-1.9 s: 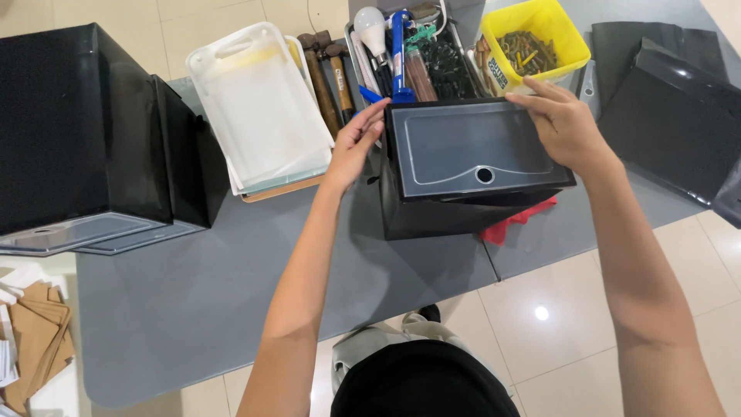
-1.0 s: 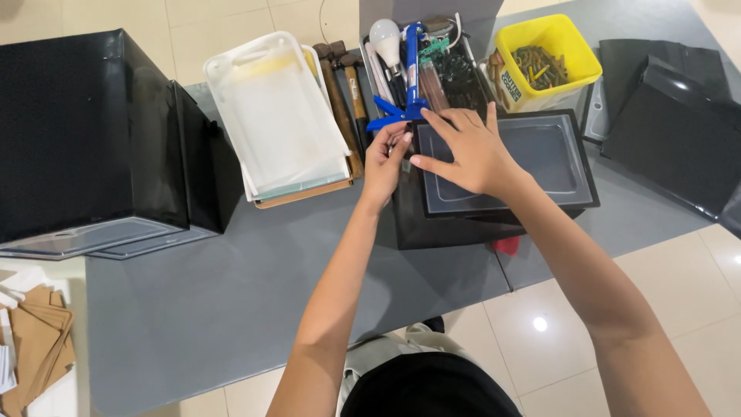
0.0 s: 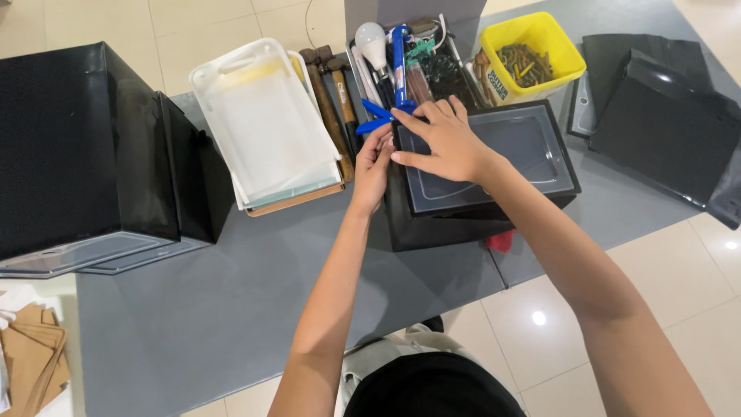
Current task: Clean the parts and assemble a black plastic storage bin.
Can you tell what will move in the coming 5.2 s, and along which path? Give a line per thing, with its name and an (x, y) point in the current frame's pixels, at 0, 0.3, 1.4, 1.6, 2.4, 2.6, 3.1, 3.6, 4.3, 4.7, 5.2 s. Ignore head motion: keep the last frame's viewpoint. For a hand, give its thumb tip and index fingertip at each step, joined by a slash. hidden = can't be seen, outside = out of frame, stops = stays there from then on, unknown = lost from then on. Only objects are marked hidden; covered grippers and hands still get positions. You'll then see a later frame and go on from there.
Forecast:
black-framed clear door panel: (486, 159) (490, 158) (470, 149) (473, 153) (467, 138) (462, 137) (450, 135) (450, 140) (444, 144) (453, 144) (458, 141)
black plastic bin body: (452, 225) (453, 223) (475, 214) (473, 216) (468, 207) (463, 208) (443, 212) (446, 210) (452, 209) (455, 211) (458, 209)
left hand: (390, 142)/(392, 123) (384, 129)/(395, 121) (395, 115)/(397, 115) (404, 115)/(405, 114) (403, 99)/(399, 94) (396, 96)/(394, 91) (378, 90)/(388, 96) (381, 87)/(389, 98) (369, 94)/(374, 108) (382, 98)/(388, 109) (384, 92)/(385, 110)
right hand: (398, 158)/(394, 111) (400, 154)/(403, 106) (542, 92)/(519, 90) (547, 94)/(518, 95) (536, 81)/(519, 88) (543, 86)/(520, 83) (516, 102)/(504, 94) (515, 106)/(506, 92) (515, 84)/(500, 77) (536, 82)/(498, 86) (528, 91)/(507, 81)

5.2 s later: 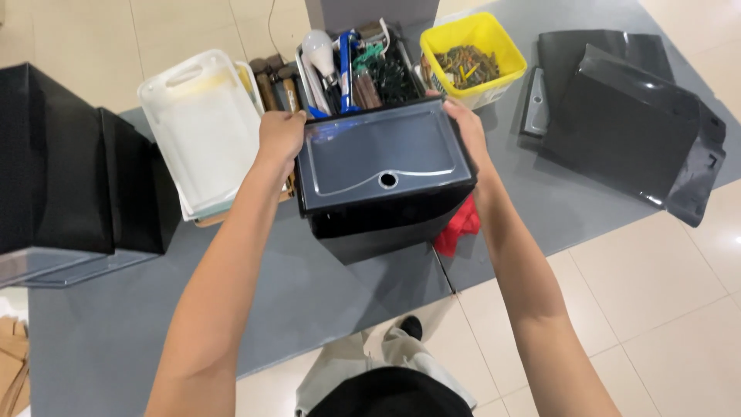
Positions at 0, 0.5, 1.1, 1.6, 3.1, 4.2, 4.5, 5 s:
black-framed clear door panel: (384, 156) (385, 163) (393, 150) (406, 164) (401, 164) (397, 141) (405, 141) (416, 142)
black plastic bin body: (388, 226) (395, 223) (390, 216) (398, 222) (399, 228) (401, 208) (405, 212) (416, 212)
left hand: (304, 109)/(308, 127) (297, 124)/(307, 138) (311, 157)/(322, 146) (314, 150)/(319, 136) (327, 159)/(329, 141) (358, 210)/(326, 178) (358, 208)/(330, 180) (360, 209)/(336, 180)
right hand: (448, 103)/(430, 92) (444, 105)/(430, 92) (451, 95)/(437, 79) (404, 124)/(390, 87) (321, 194)/(319, 117) (353, 219)/(318, 178) (357, 220)/(322, 179) (368, 219)/(333, 186)

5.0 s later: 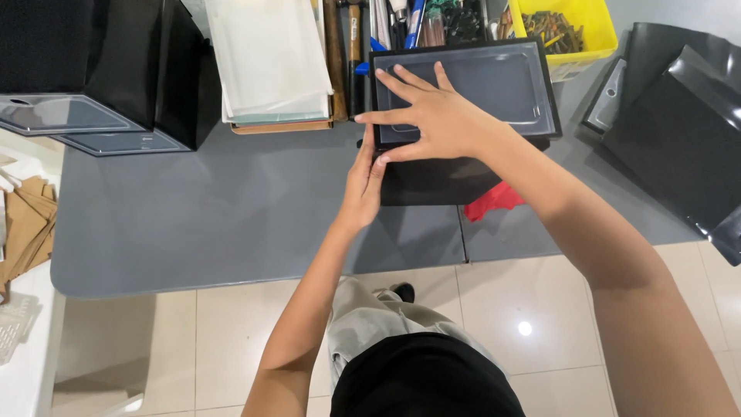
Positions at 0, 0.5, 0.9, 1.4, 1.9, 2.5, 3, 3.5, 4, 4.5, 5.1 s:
black-framed clear door panel: (463, 95) (464, 86) (461, 87) (449, 87) (441, 92) (441, 89) (441, 96) (449, 97) (452, 95) stops
black plastic bin body: (440, 176) (441, 171) (430, 167) (421, 165) (415, 168) (407, 164) (411, 172) (437, 170) (445, 169) (439, 165) (433, 162)
left hand: (383, 157)/(367, 122) (377, 155)/(367, 126) (368, 154)/(364, 137) (365, 150)/(365, 140) (365, 144)/(363, 138) (355, 141)/(350, 136) (365, 143)/(365, 124) (391, 129)/(379, 130) (497, 150)/(512, 111) (500, 145)/(509, 111) (505, 148)/(509, 115)
right hand: (389, 167)/(362, 122) (382, 168)/(359, 123) (390, 154)/(370, 116) (378, 144)/(363, 113) (371, 143)/(360, 111) (376, 147)/(357, 116) (422, 157)/(422, 127) (500, 157)/(507, 128) (510, 153)/(544, 114) (518, 147)/(532, 122) (521, 151)/(530, 132)

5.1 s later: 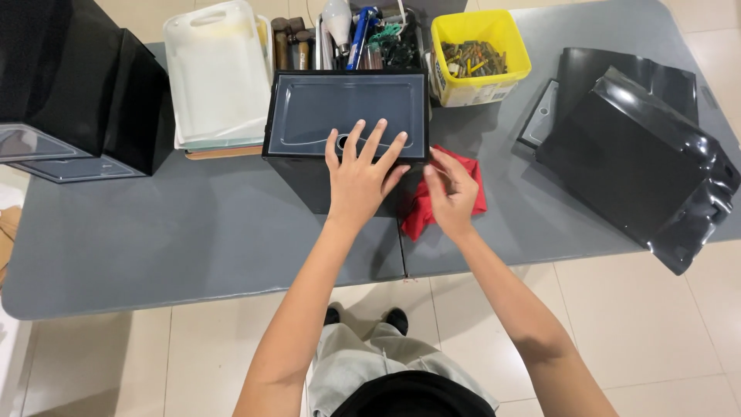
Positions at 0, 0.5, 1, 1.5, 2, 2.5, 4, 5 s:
black-framed clear door panel: (347, 115) (339, 121) (326, 106) (324, 107) (325, 105) (319, 129) (313, 129) (306, 137)
black plastic bin body: (345, 181) (353, 186) (349, 181) (350, 182) (352, 186) (331, 211) (333, 194) (301, 207)
left hand: (406, 166)/(403, 135) (379, 168)/(370, 160) (385, 180)/(356, 143) (375, 176)/(374, 132) (371, 177)/(377, 136) (319, 160)/(254, 142) (329, 155)/(249, 113) (228, 149)/(241, 145)
right hand: (428, 169)/(435, 151) (416, 157)/(433, 91) (398, 155)/(396, 130) (406, 144)/(397, 132) (397, 128)/(390, 97) (350, 175)/(350, 140) (382, 136)/(382, 111) (361, 145)/(366, 124)

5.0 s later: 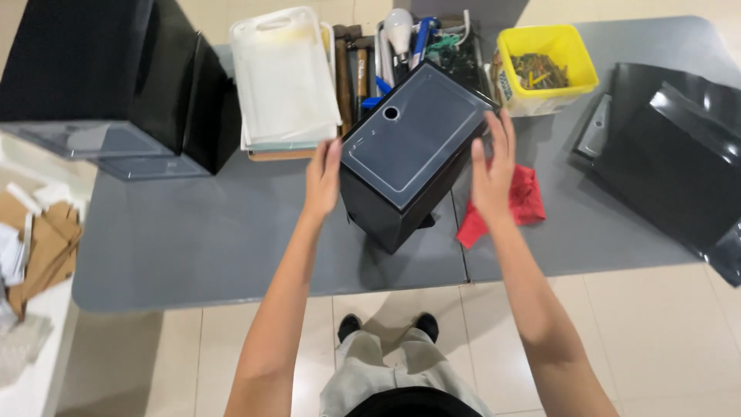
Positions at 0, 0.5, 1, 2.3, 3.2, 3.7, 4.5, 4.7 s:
black-framed clear door panel: (415, 134) (429, 124) (454, 130) (427, 130) (438, 112) (466, 50) (545, 70) (588, 66)
black plastic bin body: (405, 203) (405, 200) (423, 192) (405, 185) (414, 180) (434, 140) (456, 145) (475, 144)
small black plastic clip: (427, 221) (427, 221) (427, 221) (427, 221) (427, 221) (427, 221) (344, 159) (379, 194)
left hand: (336, 145)/(342, 142) (382, 215)/(367, 175) (413, 225)/(387, 188) (366, 199)/(352, 174) (368, 215)/(357, 179) (377, 209)/(363, 162) (388, 214)/(353, 146) (402, 216)/(375, 151)
right hand: (473, 142)/(477, 122) (476, 194)/(460, 182) (496, 214)/(487, 195) (422, 210)/(442, 201) (448, 209)/(463, 199) (457, 199)/(474, 204) (517, 202)/(506, 180) (519, 192)/(507, 173)

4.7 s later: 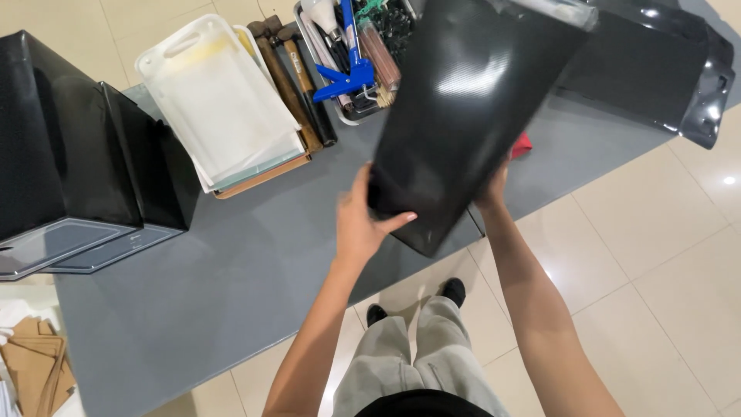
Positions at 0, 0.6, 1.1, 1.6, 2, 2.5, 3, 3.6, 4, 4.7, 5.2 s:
black-framed clear door panel: (556, 9) hidden hidden (404, 43) (366, 73) (387, 167) (390, 149) (339, 149) (327, 148) (315, 142) (320, 126)
black plastic bin body: (463, 122) (542, 119) (462, 129) (402, 161) (380, 161) (385, 222) (392, 212) (343, 217) (332, 219) (331, 210) (335, 193)
small black plastic clip: (374, 197) (418, 183) (380, 194) (345, 229) (323, 216) hidden hidden hidden hidden hidden hidden
left hand: (419, 220)/(365, 161) (433, 181)/(430, 155) (394, 192)/(390, 179) (357, 236)/(363, 225) (329, 216)/(330, 209) (317, 214)/(323, 207) (311, 212)/(320, 203) (266, 162)/(244, 140) (257, 158)/(240, 128) (248, 215)/(239, 184) (320, 245)/(280, 232)
right hand: (511, 151)/(490, 134) (516, 161)/(503, 147) (528, 158)/(504, 155) (498, 162)/(476, 165) (467, 160)/(453, 158) (452, 198)/(442, 186) (446, 182)/(437, 182) (399, 105)/(398, 78) (386, 114)/(384, 84) (416, 140)/(396, 134) (373, 209)/(378, 183)

